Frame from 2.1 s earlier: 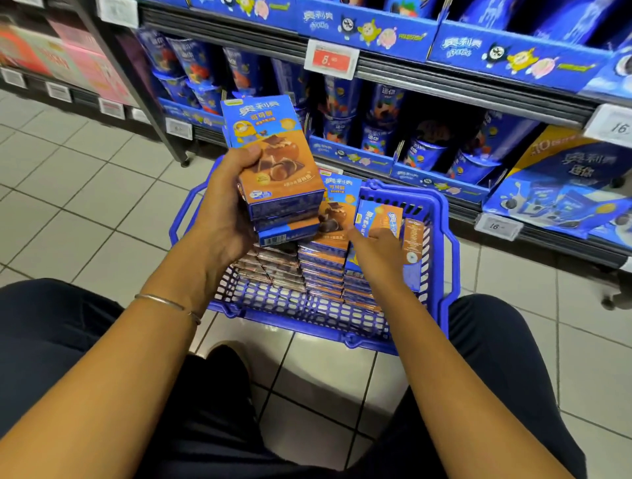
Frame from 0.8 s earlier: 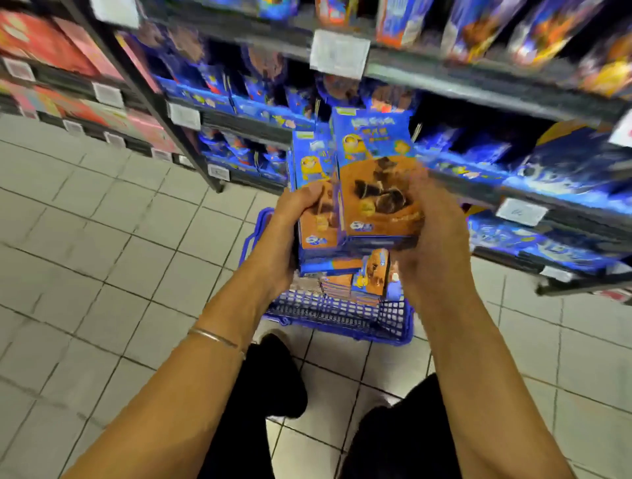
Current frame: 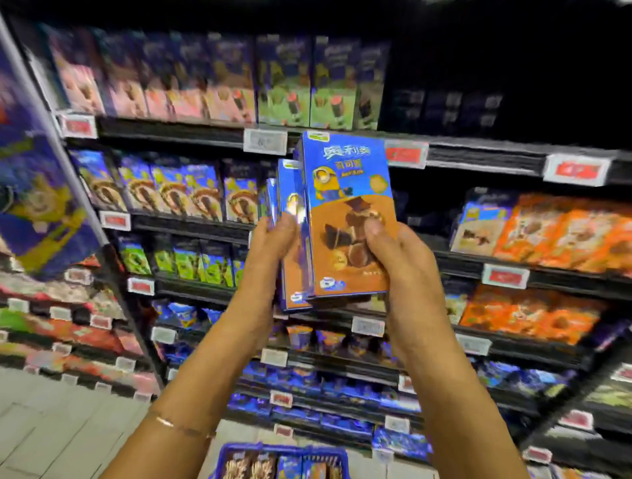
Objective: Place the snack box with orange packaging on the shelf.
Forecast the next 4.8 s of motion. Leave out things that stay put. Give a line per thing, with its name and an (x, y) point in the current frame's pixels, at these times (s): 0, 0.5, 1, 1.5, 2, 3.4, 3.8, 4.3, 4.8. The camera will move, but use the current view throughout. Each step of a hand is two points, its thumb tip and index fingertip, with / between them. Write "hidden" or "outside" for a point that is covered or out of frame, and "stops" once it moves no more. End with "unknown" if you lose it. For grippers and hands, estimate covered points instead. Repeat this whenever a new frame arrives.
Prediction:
blue and orange Oreo snack boxes: (348, 215) (439, 109) (418, 92) (420, 91) hidden (445, 71) hidden hidden hidden
blue and orange Oreo snack boxes: (293, 235) (318, 120) (398, 71) (428, 57) (491, 63) (455, 90) (498, 56) stops
blue and orange Oreo snack boxes: hidden hidden hidden hidden (412, 90) (408, 79) (433, 75) (512, 82) (502, 97)
left hand: (298, 214)/(301, 218) (298, 107)/(303, 118) (357, 78)/(380, 74) (377, 64)/(412, 61) (423, 52)/(414, 69) (408, 52)/(397, 70) (425, 39)/(413, 63) (418, 72)/(422, 75) (429, 72)/(419, 70)
right hand: (369, 225)/(352, 233) (441, 116)/(439, 121) (434, 99)/(436, 106) (433, 79)/(434, 93) (485, 67)/(471, 76) (454, 105)/(466, 102) (443, 69)/(444, 70) (518, 83)/(526, 77) (501, 97)/(521, 90)

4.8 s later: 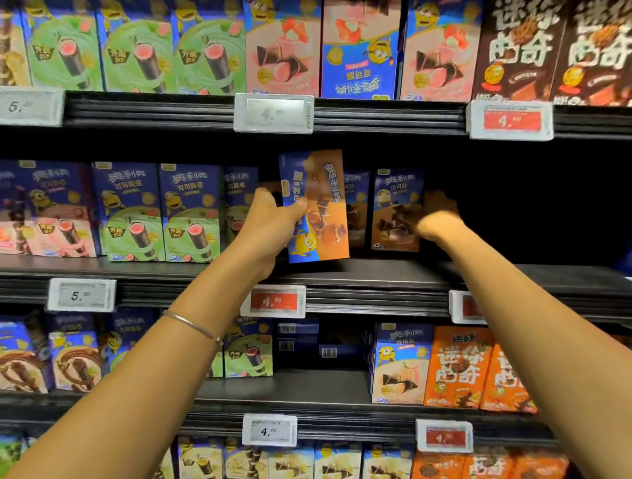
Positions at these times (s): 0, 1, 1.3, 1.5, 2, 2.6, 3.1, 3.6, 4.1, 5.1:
blue and orange Oreo snack boxes: (397, 210) (392, 209) (392, 209) (392, 209) (391, 208) (384, 208) (349, 275) hidden hidden hidden
Oreo snack box with sideways blue and orange print: (314, 205) (307, 209) (298, 208) (295, 207) (295, 210) (288, 210) (269, 271) hidden hidden hidden
left hand: (301, 199)/(289, 197) (285, 219)/(279, 209) (293, 218)/(284, 211) (295, 213)/(285, 210) (298, 206)/(314, 149) (294, 205)/(303, 151) (204, 338)/(200, 306) outside outside outside
right hand: (395, 213)/(414, 204) (328, 228)/(333, 232) (322, 228)/(332, 219) (318, 229)/(329, 215) (369, 208)/(412, 196) (367, 210)/(384, 203) (318, 311)/(322, 294) outside outside outside

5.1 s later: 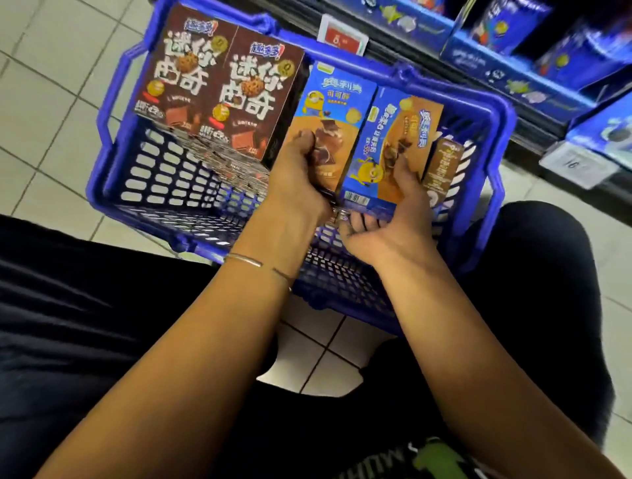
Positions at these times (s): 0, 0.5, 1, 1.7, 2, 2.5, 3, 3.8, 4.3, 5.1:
Oreo snack box with sideways blue and orange print: (392, 150) (357, 142) (279, 140) (275, 143) (259, 116) (267, 132) (318, 227) (262, 132) hidden hidden
blue and orange Oreo snack box: (328, 123) (291, 130) hidden hidden hidden hidden hidden hidden hidden hidden
blue and orange Oreo snack boxes: hidden hidden (358, 120) (351, 110) (384, 107) (409, 68) (298, 72) (269, 16) hidden hidden
left hand: (314, 139)/(334, 141) (354, 116)/(377, 136) (295, 118)/(314, 132) (289, 128)/(305, 140) (271, 99)/(291, 112) (296, 85)/(309, 104) (265, 94)/(316, 127) outside/(289, 12) unknown
right hand: (393, 153)/(364, 169) (353, 162)/(373, 175) (331, 154)/(339, 168) (321, 133)/(308, 146) (357, 119)/(345, 121) (401, 106)/(373, 104) (347, 52)/(300, 85) outside unknown

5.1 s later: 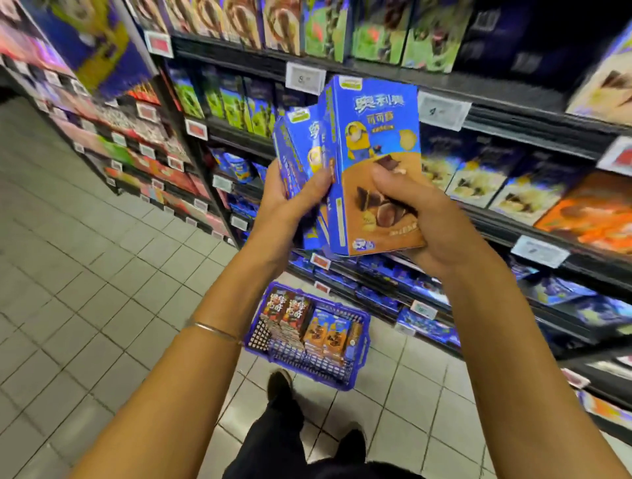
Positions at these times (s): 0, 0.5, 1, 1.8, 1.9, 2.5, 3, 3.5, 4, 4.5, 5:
Oreo snack box with sideways blue and orange print: (296, 193) (378, 24) outside outside outside outside outside outside outside outside outside
blue and orange Oreo snack boxes: (310, 168) outside outside outside outside outside outside outside outside outside outside
blue and orange Oreo snack boxes: (376, 166) outside outside outside outside outside outside stops
left hand: (328, 170)/(310, 159) outside outside outside outside outside outside outside outside outside outside
right hand: (368, 172)/(350, 167) outside outside outside outside outside outside outside outside outside outside

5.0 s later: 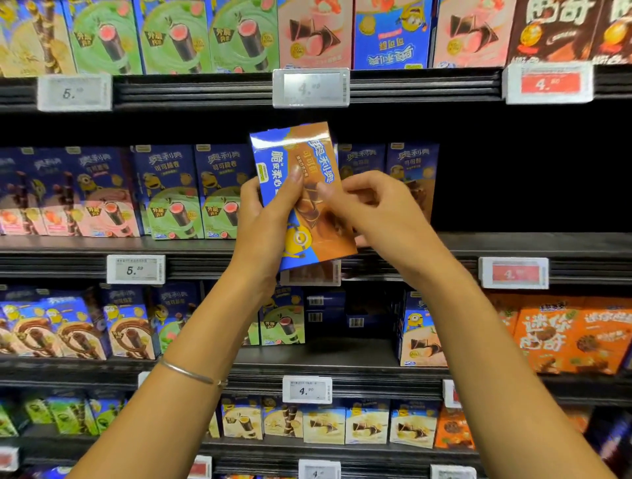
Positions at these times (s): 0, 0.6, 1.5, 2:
Oreo snack box with sideways blue and orange print: (303, 196) (343, 177) (316, 189) hidden
blue and orange Oreo snack box: hidden (248, 199) (246, 205) (317, 185)
left hand: (293, 170)/(286, 177) (232, 197)/(225, 193) (227, 204)/(221, 200) (302, 185)/(290, 178)
right hand: (321, 185)/(331, 191) (354, 178)/(355, 185) (323, 201)/(339, 203) (326, 192)/(341, 177)

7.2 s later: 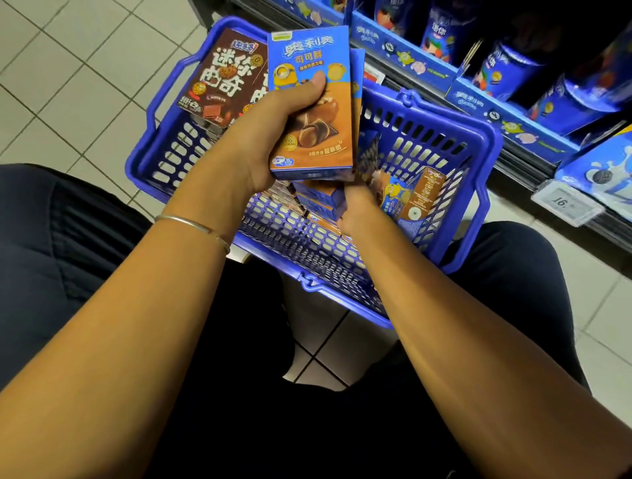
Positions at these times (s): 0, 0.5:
blue and orange Oreo snack boxes: (311, 102) (290, 85)
blue and orange Oreo snack boxes: (331, 193) (427, 120)
left hand: (329, 91)/(339, 105) (308, 67)/(313, 77)
right hand: (344, 177)/(338, 184) (423, 140)/(415, 144)

